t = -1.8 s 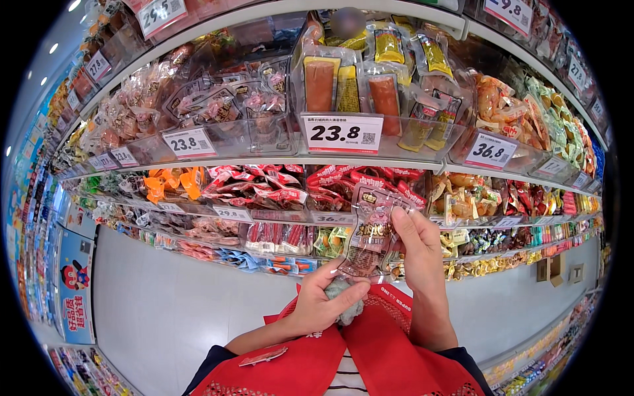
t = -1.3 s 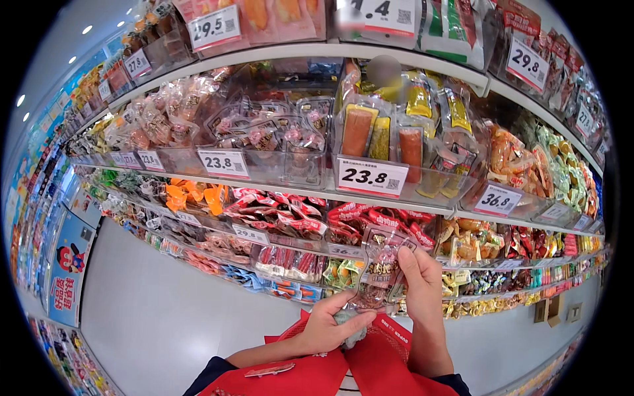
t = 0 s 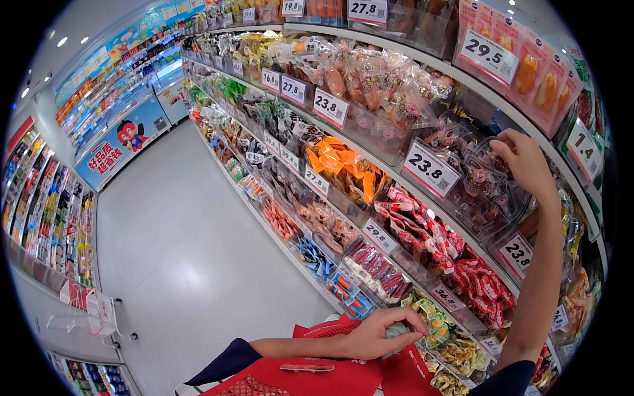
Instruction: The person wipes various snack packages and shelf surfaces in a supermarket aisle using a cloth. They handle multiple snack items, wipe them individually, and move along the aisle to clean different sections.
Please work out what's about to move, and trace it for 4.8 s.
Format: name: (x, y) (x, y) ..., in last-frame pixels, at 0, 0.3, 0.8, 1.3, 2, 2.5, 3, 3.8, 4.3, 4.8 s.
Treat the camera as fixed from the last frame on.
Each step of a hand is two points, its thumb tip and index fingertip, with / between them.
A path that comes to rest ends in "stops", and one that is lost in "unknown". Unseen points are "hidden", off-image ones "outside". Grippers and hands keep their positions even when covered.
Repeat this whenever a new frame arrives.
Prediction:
gray-green cloth: (396, 334) (392, 333) (393, 347) outside hidden hidden hidden hidden hidden hidden
left hand: (417, 337)/(422, 332) (410, 340)/(415, 335) (422, 309)/(406, 323) outside unknown
right hand: (498, 144)/(504, 150) (500, 155)/(500, 150) (449, 327)/(456, 322) outside unknown

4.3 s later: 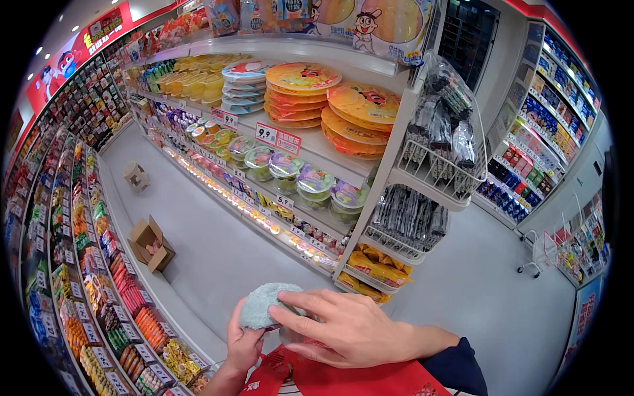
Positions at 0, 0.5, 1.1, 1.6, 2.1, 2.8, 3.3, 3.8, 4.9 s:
gray-green cloth: (267, 306) (302, 226) (387, 115) (356, 106) (309, 77) (274, 97) (217, 171) (188, 179) (174, 149)
left hand: (261, 320)/(258, 294) (266, 265)/(268, 243) (203, 206)/(209, 198) (194, 179)/(200, 175) (200, 172)/(205, 169) (205, 174)/(210, 169) (217, 180)/(221, 168) (182, 183)/(185, 178) (152, 170)/(155, 171)
right hand: (302, 338)/(282, 314) (310, 210)/(303, 196) (393, 104)/(401, 104) (361, 80)/(367, 83) (308, 75)/(314, 75) (285, 90)/(283, 87) (221, 163)/(219, 166) (206, 156)/(204, 162) (172, 138)/(172, 146)

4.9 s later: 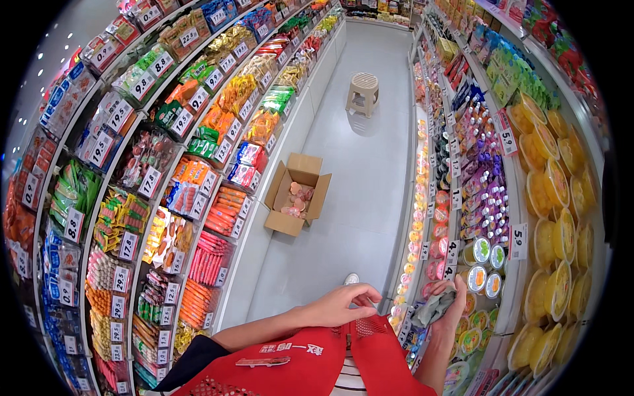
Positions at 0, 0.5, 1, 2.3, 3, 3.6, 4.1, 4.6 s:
gray-green cloth: (433, 307) (351, 210) hidden (361, 139) (372, 78) (384, 107) (378, 95) (390, 72)
open cardboard box of jelly cups: (296, 195) (296, 195) (298, 193) (335, 167) (343, 105) (336, 111) (339, 100) (344, 68)
beige plastic stool: (363, 93) (363, 93) (363, 93) (363, 93) (363, 93) (365, 94) (370, 87) (387, 66)
left hand: (373, 311)/(377, 299) (327, 217)/(329, 221) (305, 207)/(303, 215) (321, 182)/(318, 185) (331, 111)/(327, 115) (333, 94)/(329, 98) (341, 81)/(336, 85) (346, 54)/(343, 57)
right hand: (456, 278)/(439, 292) (343, 198)/(341, 199) (330, 177)/(333, 175) (359, 140)/(361, 139) (369, 77)/(371, 79) (378, 98)/(383, 106) (372, 89)/(373, 94) (390, 66)/(390, 72)

